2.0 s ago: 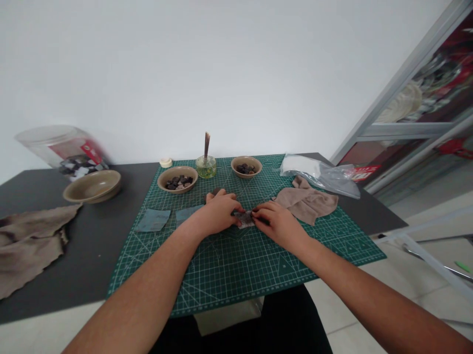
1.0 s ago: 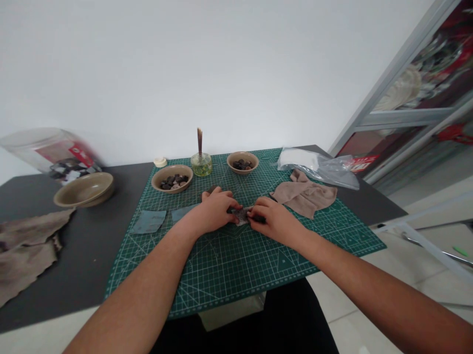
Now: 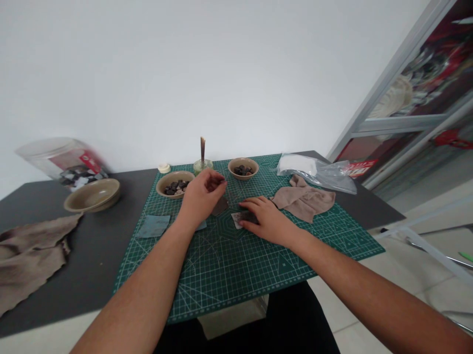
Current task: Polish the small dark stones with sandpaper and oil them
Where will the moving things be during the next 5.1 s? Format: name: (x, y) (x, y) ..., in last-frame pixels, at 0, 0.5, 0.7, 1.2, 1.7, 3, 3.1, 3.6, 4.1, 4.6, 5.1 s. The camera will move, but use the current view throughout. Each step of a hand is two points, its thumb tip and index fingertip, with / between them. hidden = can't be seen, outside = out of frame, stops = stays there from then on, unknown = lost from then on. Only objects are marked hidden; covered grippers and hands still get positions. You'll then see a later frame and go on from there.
small dark stone: (223, 181) (203, 171) (204, 169) (197, 167) (190, 165) (197, 172) (199, 173) (212, 177) (214, 181) (216, 181) (220, 183)
worn gray sandpaper piece: (242, 218) (240, 219) (242, 219) (256, 199) (256, 194) (259, 201) (259, 201) hidden hidden hidden hidden
brown-backed sandpaper piece: (220, 206) (220, 206) (220, 206) (220, 206) (220, 206) (217, 193) (219, 186) (225, 176) stops
left hand: (226, 184)/(224, 182) (206, 172)/(205, 172) (204, 171)/(204, 171) (201, 168)/(196, 166) (194, 167)/(190, 162) (199, 176)/(206, 168) (202, 177)/(208, 168) (216, 181)/(215, 175) (215, 183)/(215, 178) (215, 184)/(218, 182) (217, 187)/(222, 185)
right hand: (240, 222)/(238, 206) (243, 223)/(242, 213) (243, 224)/(242, 213) (256, 202)/(258, 196) (259, 202)/(257, 200) (218, 201)/(216, 199) (215, 197)/(217, 191) (221, 176)/(225, 168) (221, 177)/(219, 176) stops

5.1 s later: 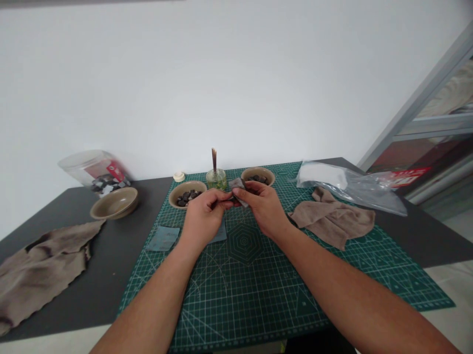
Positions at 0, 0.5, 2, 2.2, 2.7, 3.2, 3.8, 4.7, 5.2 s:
small dark stone: (231, 198) (232, 198) (221, 187) (224, 192) stops
left hand: (228, 201)/(233, 200) (230, 202)/(231, 201) (222, 189)/(218, 187) (228, 196)/(222, 191) (228, 196)/(222, 192) (226, 193)/(219, 190) (225, 195)/(221, 192) (223, 196)/(225, 197) (226, 193)/(222, 193)
right hand: (233, 190)/(234, 189) (233, 190)/(235, 191) (235, 191)/(242, 182) (230, 194)/(238, 186) (233, 195)/(228, 187) (234, 190)/(230, 179) (234, 194)/(233, 191) (231, 203)/(217, 194) (237, 196)/(226, 188)

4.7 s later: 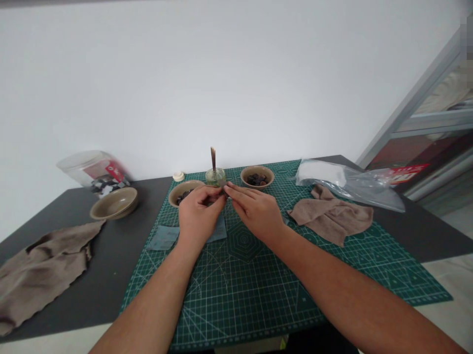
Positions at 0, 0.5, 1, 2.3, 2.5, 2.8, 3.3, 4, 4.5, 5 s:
small dark stone: (222, 191) (224, 189) (224, 189) (223, 196) (224, 194) (224, 195) (223, 187) (212, 183) (225, 190) (232, 209)
brown-backed sandpaper piece: (228, 188) (229, 187) (229, 187) (223, 187) (226, 188) (226, 188) (237, 190) (232, 228) (241, 239) (241, 238)
left hand: (223, 195)/(224, 196) (225, 192)/(221, 191) (227, 193)/(221, 191) (226, 198)/(225, 199) (227, 196)/(225, 196) (229, 196)/(225, 194) (224, 190)/(220, 182) (216, 185)/(212, 179) (227, 191)/(220, 198) (237, 207)/(228, 217)
right hand: (231, 202)/(216, 192) (236, 195)/(225, 187) (234, 198)/(224, 185) (232, 202)/(218, 188) (233, 200)/(221, 187) (234, 200)/(221, 185) (240, 193)/(238, 182) (234, 226)/(228, 215) (238, 232)/(238, 214) (236, 215)/(239, 210)

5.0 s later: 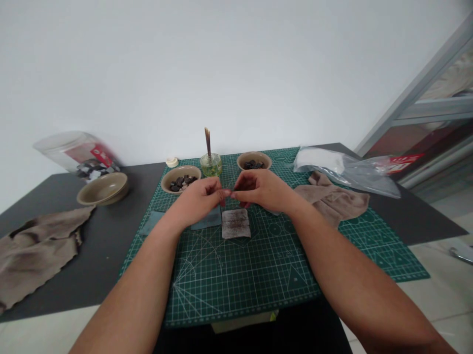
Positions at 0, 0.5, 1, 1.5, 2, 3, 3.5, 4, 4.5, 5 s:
small dark stone: (227, 194) (242, 208) (232, 214) (235, 224) (230, 226) (235, 223) (232, 221) (234, 229) (234, 232) (231, 229)
left hand: (232, 192)/(222, 202) (230, 226)/(232, 218) (229, 229)/(231, 219) (229, 230)/(231, 218) (229, 236)/(229, 220) (232, 242)/(232, 218) stops
right hand: (231, 200)/(234, 195) (244, 207)/(239, 204) (237, 218)/(231, 209) (239, 230)/(234, 229) (237, 233)/(234, 234) (236, 231)/(234, 233) (234, 228)/(235, 231) (235, 233)/(238, 235) (236, 235)/(242, 238) (235, 235)/(238, 237)

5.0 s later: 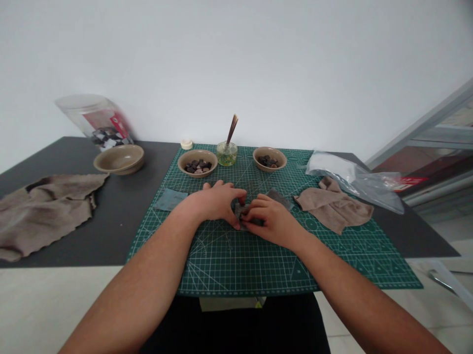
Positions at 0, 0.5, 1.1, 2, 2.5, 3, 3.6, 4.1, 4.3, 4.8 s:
small dark stone: (242, 217) (250, 209) (221, 151) (222, 151) (224, 151) (223, 149) (216, 148) (220, 148) (233, 154) (232, 167)
brown-backed sandpaper piece: (242, 214) (251, 220) (276, 194) (274, 201) (276, 196) (253, 188) (255, 197) stops
blue-backed sandpaper piece: hidden hidden (220, 199) (220, 199) (220, 199) (220, 199) (219, 201) (237, 171) (252, 169) (248, 163)
left hand: (241, 227)/(241, 208) (244, 220)/(244, 218) (226, 154)/(224, 148) (226, 154)/(223, 149) (227, 156)/(228, 148) (223, 154)/(223, 148) (219, 150)/(216, 144) (224, 151)/(220, 142) (238, 160)/(233, 148) (234, 172)/(232, 167)
right hand: (245, 224)/(248, 226) (253, 217)/(253, 208) (263, 201)/(269, 197) (272, 203)/(274, 205) (272, 195)/(271, 193) (257, 199)/(250, 195) (222, 212)/(219, 196) (236, 178)/(237, 177) (244, 171)/(241, 169) (245, 166)/(246, 160)

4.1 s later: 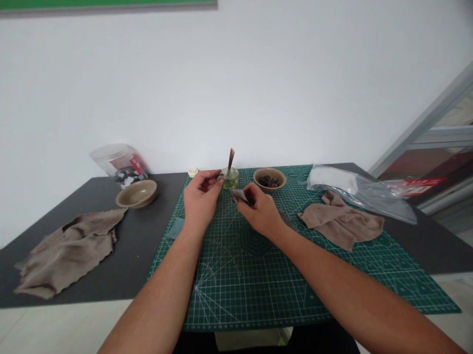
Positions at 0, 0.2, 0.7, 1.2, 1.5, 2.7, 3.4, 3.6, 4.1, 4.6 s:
small dark stone: (221, 177) (233, 182) (234, 193) (234, 197) (234, 197) (238, 200) (234, 199) (233, 199) (234, 200) (235, 193)
blue-backed sandpaper piece: (239, 196) (252, 193) (247, 189) (243, 191) (245, 196) (247, 194) (244, 199) (243, 198) (243, 198) (247, 191)
left hand: (225, 180)/(221, 172) (238, 186)/(233, 176) (236, 198)/(234, 193) (233, 201)/(233, 195) (233, 201)/(233, 198) (237, 204)/(236, 203) (237, 203)/(236, 194) (237, 203)/(237, 195) (239, 203)/(237, 198) (237, 198)/(235, 190)
right hand: (238, 202)/(239, 200) (244, 195)/(242, 193) (244, 192)/(246, 185) (242, 194)/(244, 192) (241, 195)/(243, 196) (241, 194)/(242, 196) (242, 199)/(235, 197) (243, 200)/(235, 198) (244, 199)/(234, 199) (246, 194)/(251, 186)

